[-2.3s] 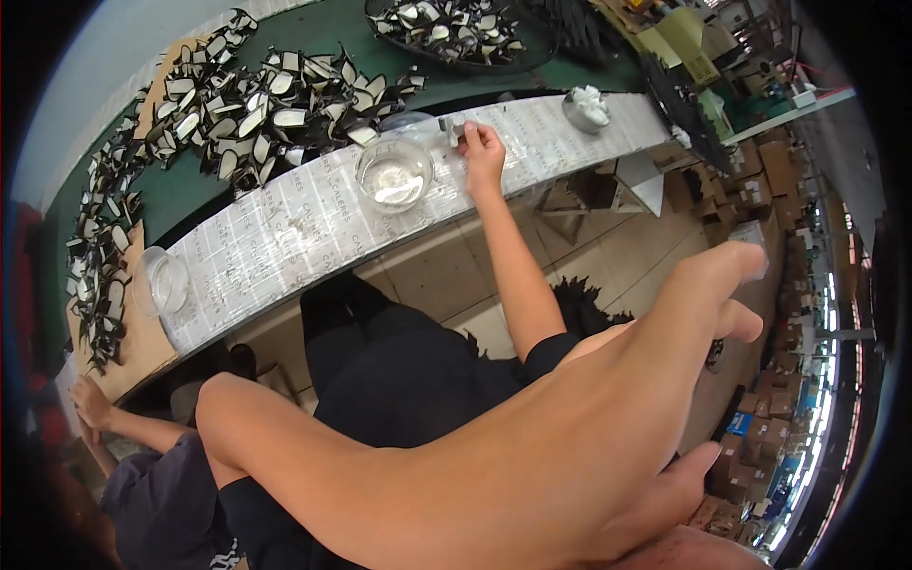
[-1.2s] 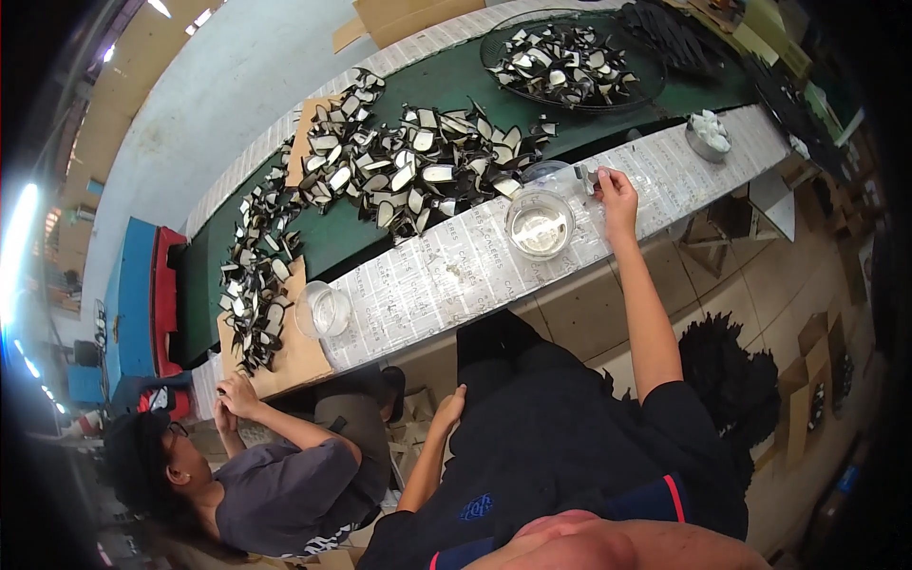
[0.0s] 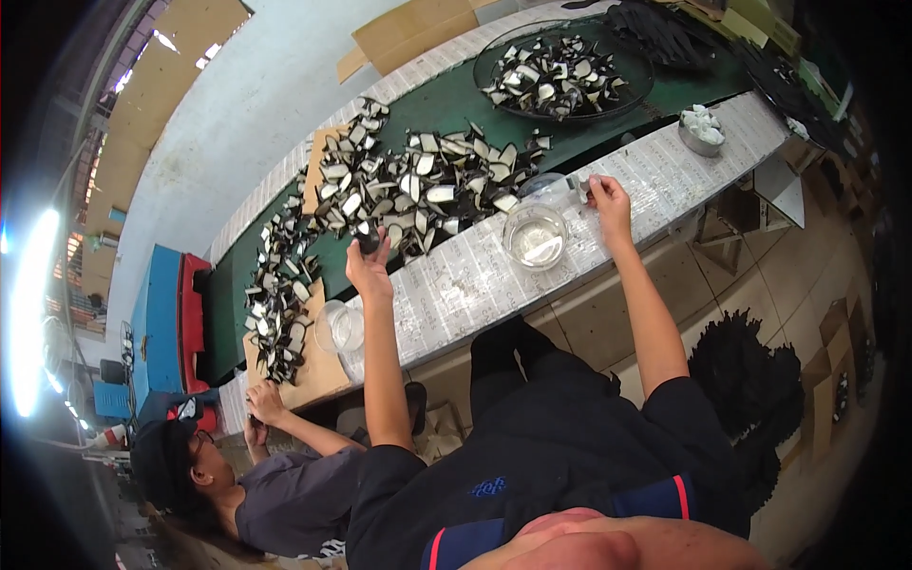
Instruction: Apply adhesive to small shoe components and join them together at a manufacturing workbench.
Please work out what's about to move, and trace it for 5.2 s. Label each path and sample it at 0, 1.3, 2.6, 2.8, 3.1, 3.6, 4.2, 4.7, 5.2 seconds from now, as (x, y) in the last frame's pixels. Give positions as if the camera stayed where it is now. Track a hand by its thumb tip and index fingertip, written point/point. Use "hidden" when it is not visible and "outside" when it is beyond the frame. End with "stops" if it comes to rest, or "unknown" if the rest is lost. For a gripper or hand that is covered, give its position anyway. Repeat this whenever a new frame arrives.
metal clip applicator with white pad: (580, 185) (504, 364) (507, 357) (508, 352) (519, 335) (516, 348) (513, 348) (517, 338) (549, 304)
small black and white shoe piece: (369, 239) (487, 355) (495, 354) stops
left hand: (353, 241)/(365, 235) (484, 369)/(481, 346) (492, 366)/(490, 346) (493, 366)/(490, 346) (492, 364)/(490, 345) (481, 361)/(490, 345) stops
right hand: (593, 180)/(589, 179) (517, 384)/(505, 372) (521, 370)/(511, 357) (522, 366)/(512, 352) (533, 351)/(522, 335) (531, 356)/(524, 339) (524, 363)/(517, 347) (532, 352)/(527, 335) (558, 318)/(557, 300)

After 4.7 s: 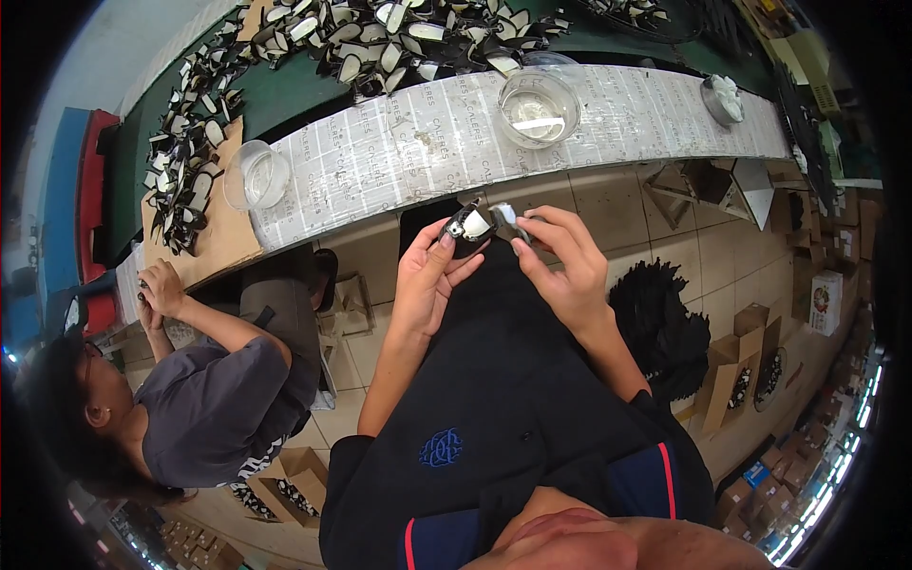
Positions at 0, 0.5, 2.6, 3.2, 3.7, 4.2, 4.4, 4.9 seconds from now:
metal clip applicator with white pad: (510, 221) (559, 190) (601, 86) (594, 82) (589, 79) (594, 84) (593, 85) (596, 140)
small black and white shoe piece: hidden hidden hidden hidden (393, 14) (376, 117) (371, 151) (434, 223)
left hand: (446, 235)/(456, 220) (445, 235)/(458, 219) outside (435, 32)/(428, 29) (387, 0)/outside (365, 111)/(380, 99) (359, 152)/(373, 143) (423, 229)/(436, 210)
right hand: (524, 242)/(527, 220) (563, 210)/(572, 189) (618, 93)/(614, 90) (609, 86)/(606, 85) (603, 81)/(601, 80) (610, 86)/(605, 85) (609, 87)/(604, 86) (615, 153)/(613, 144)

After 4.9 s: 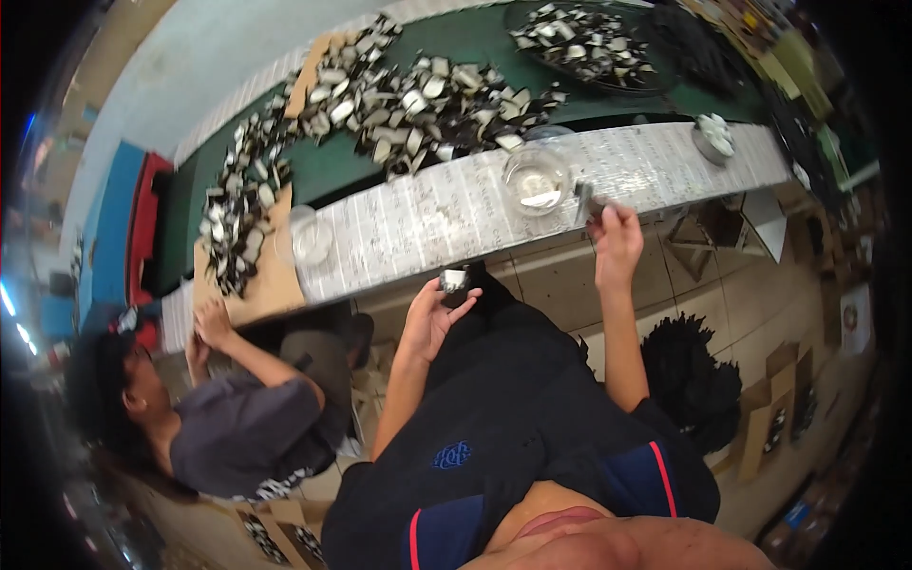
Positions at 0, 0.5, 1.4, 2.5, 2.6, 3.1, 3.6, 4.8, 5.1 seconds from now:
metal clip applicator with white pad: (590, 202) (497, 292) (494, 304) (504, 287) (508, 283) (516, 282) (497, 294) stops
small black and white shoe piece: (455, 284) (473, 286) (475, 295) (485, 295) stops
left hand: (445, 289)/(457, 273) (469, 296)/(476, 282) (470, 303)/(479, 289) (481, 306)/(488, 292) (480, 306)/(488, 292) (470, 301)/(487, 291) (467, 297)/(484, 291) (480, 304)/(487, 291) (483, 307)/(487, 292)
right hand: (607, 212)/(606, 204) (507, 316)/(509, 301) (504, 319)/(507, 306) (513, 306)/(514, 289) (517, 302)/(518, 285) (530, 290)/(532, 275) (506, 312)/(509, 294) stops

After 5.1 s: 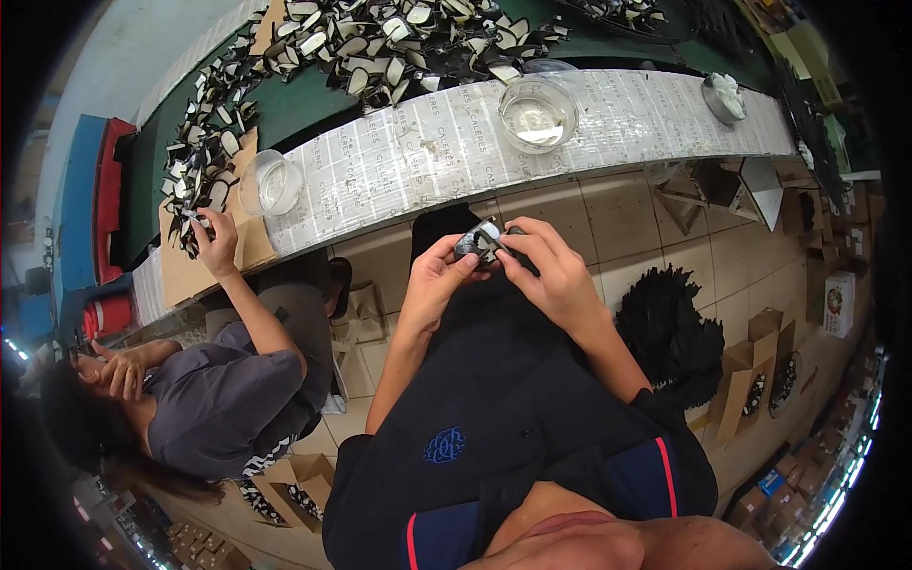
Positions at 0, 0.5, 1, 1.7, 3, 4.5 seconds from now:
metal clip applicator with white pad: (497, 235) (571, 149) (604, 87) (592, 84) (586, 80) (485, 220)
small black and white shoe piece: (477, 244) (475, 245) (433, 270) outside hidden hidden
small black and white shoe piece: hidden hidden hidden hidden (362, 22) (449, 208)
left hand: (474, 255)/(478, 237) (458, 257)/(472, 238) (422, 277)/(451, 240) (462, 4)/(472, 1) (373, 30)/(369, 33) (441, 224)/(441, 209)
right hand: (508, 259)/(510, 241) (587, 155)/(590, 145) (618, 89)/(613, 86) (609, 87)/(601, 86) (605, 84)/(597, 82) (499, 243)/(500, 226)

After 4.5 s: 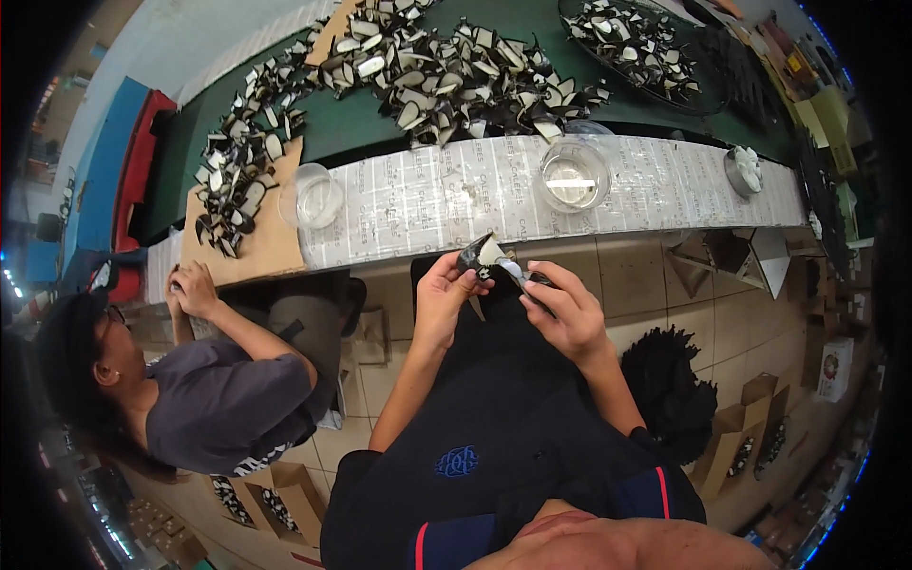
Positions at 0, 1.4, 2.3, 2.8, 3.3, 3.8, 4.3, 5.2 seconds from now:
metal clip applicator with white pad: (519, 275) (533, 282) (539, 266) (523, 282) (543, 266) (617, 182) (629, 149) (626, 152)
small black and white shoe piece: (483, 256) (496, 278) (503, 278) (501, 276) (498, 277) (500, 291) (528, 333) (539, 393)
left hand: (475, 270)/(475, 255) (487, 289)/(489, 278) (489, 291)/(493, 281) (484, 286)/(491, 283) (479, 284)/(484, 282) (471, 292)/(490, 291) (490, 317)/(521, 316) (514, 408)/(537, 368)
right hand: (528, 297)/(533, 282) (542, 299)/(548, 282) (544, 286)/(550, 271) (531, 299)/(537, 282) (546, 287)/(555, 272) (632, 187)/(634, 181) (645, 154)/(645, 153) (643, 157)/(642, 155)

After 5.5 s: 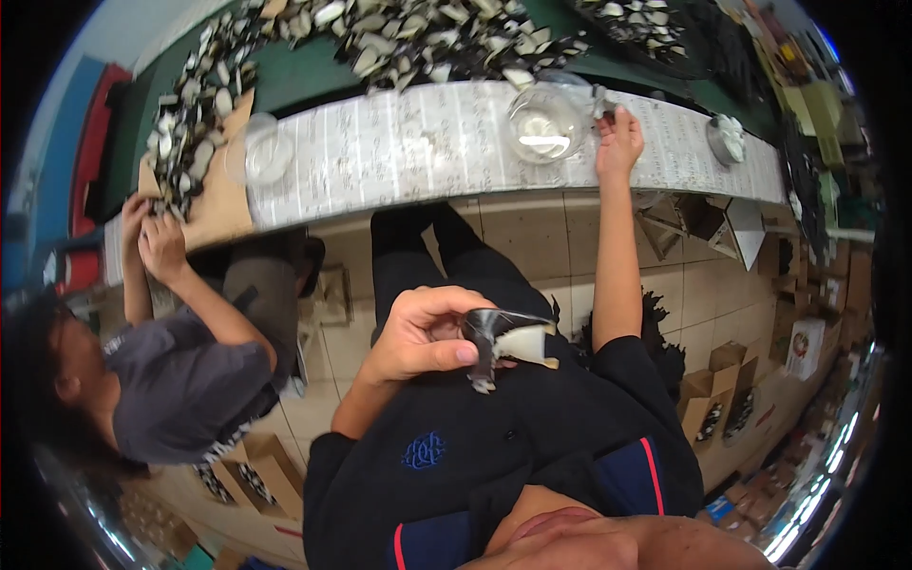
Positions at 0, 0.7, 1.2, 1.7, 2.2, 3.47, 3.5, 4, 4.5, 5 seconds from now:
metal clip applicator with white pad: (601, 104) (592, 100) (590, 97) (587, 97) (591, 99) (474, 243) (475, 244) (484, 250) (482, 244) (490, 226)
small black and white shoe piece: (506, 342) outside hidden hidden hidden hidden hidden hidden hidden hidden
small black and white shoe piece: hidden hidden hidden (405, 70) (407, 153) (452, 227) (453, 227) stops
left hand: (468, 353)/(495, 310) outside (433, 48)/(424, 41) (412, 70)/(412, 62) (400, 161)/(395, 140) (444, 238)/(444, 223) (444, 239)/(445, 224) (444, 240)/(444, 225) (447, 243)/(445, 227) (450, 245)/(446, 229)
right hand: (620, 111)/(618, 110) (610, 106)/(603, 106) (605, 103)/(598, 103) (604, 101)/(598, 102) (608, 102)/(602, 101) (476, 272)/(483, 257) (476, 272)/(483, 257) (493, 270)/(504, 255) (491, 264)/(499, 249) (496, 249)/(503, 235)

